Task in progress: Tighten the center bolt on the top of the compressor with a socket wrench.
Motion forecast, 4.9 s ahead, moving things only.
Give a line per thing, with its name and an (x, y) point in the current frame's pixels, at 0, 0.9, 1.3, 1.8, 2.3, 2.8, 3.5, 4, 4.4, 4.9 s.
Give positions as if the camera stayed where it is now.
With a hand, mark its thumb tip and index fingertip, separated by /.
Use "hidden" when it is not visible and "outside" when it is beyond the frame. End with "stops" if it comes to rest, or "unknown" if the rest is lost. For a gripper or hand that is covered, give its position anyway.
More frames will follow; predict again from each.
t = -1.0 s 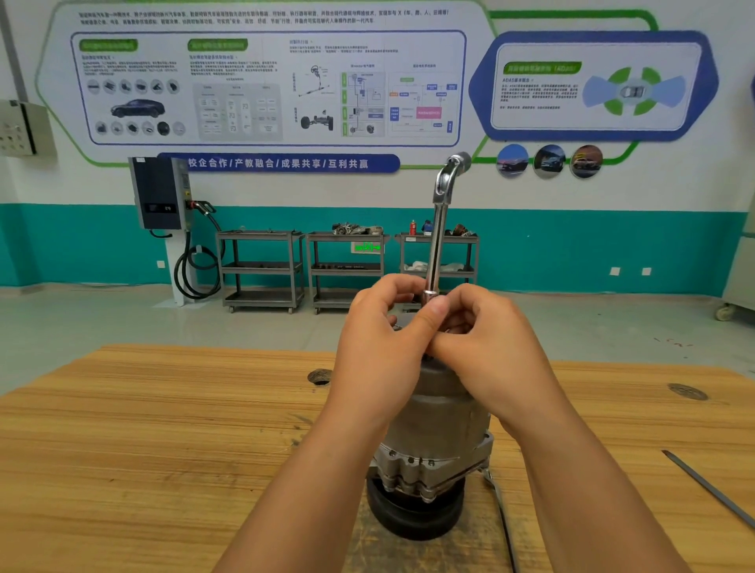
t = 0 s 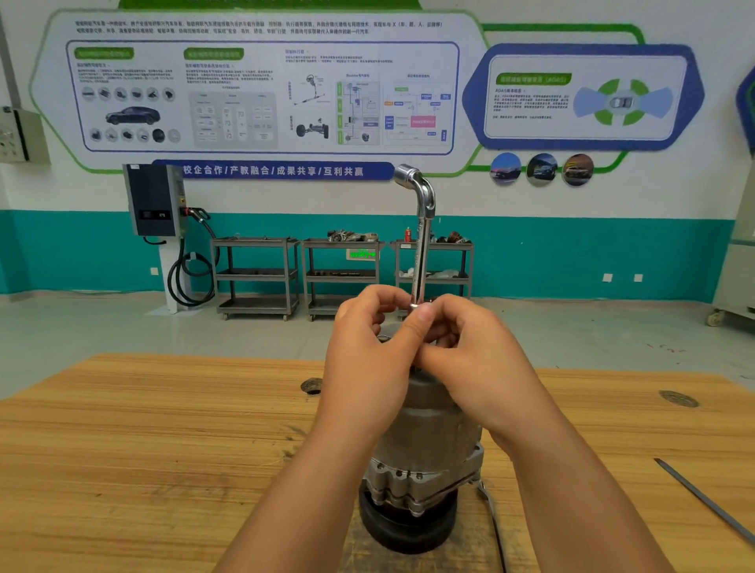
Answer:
left hand: (434, 301)/(430, 298) (428, 298)/(432, 295) (432, 298)/(436, 291) (425, 300)/(429, 295) (427, 299)/(431, 299) (411, 299)/(426, 300) (425, 303)/(431, 303) (413, 300)/(435, 293) (419, 300)/(433, 286) (420, 304)/(431, 292)

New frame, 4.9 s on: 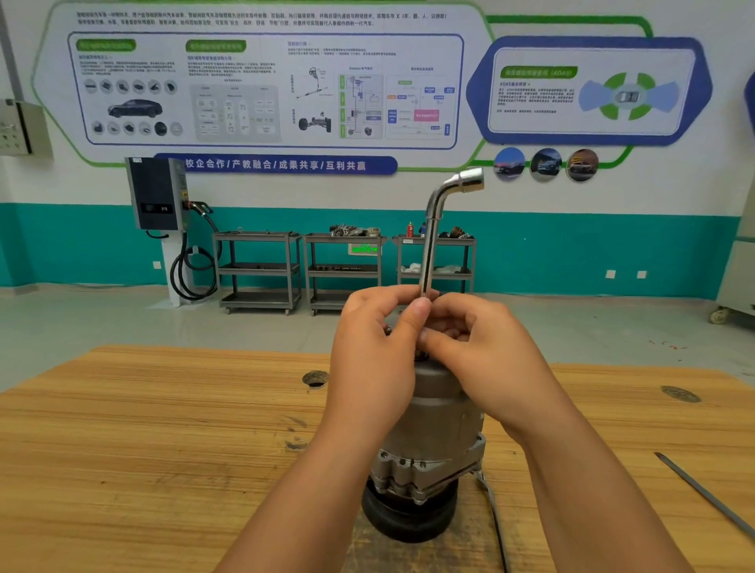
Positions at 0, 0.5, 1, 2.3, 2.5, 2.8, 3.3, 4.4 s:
chrome L-shaped socket wrench: (428, 250) (428, 250) (431, 252) (421, 251) (424, 251) (418, 254) (425, 254) (560, 479)
left hand: (422, 296)/(433, 283) (428, 290)/(431, 274) (430, 294)/(433, 272) (427, 291)/(442, 280) (426, 291)/(437, 276) (437, 298)/(433, 279) (416, 290)/(433, 289) (396, 392)/(354, 327)
right hand: (407, 325)/(400, 316) (411, 321)/(392, 303) (409, 322)/(396, 304) (403, 324)/(394, 308) (405, 323)/(392, 303) (412, 326)/(403, 315) (405, 314)/(419, 325) (554, 520)/(560, 541)

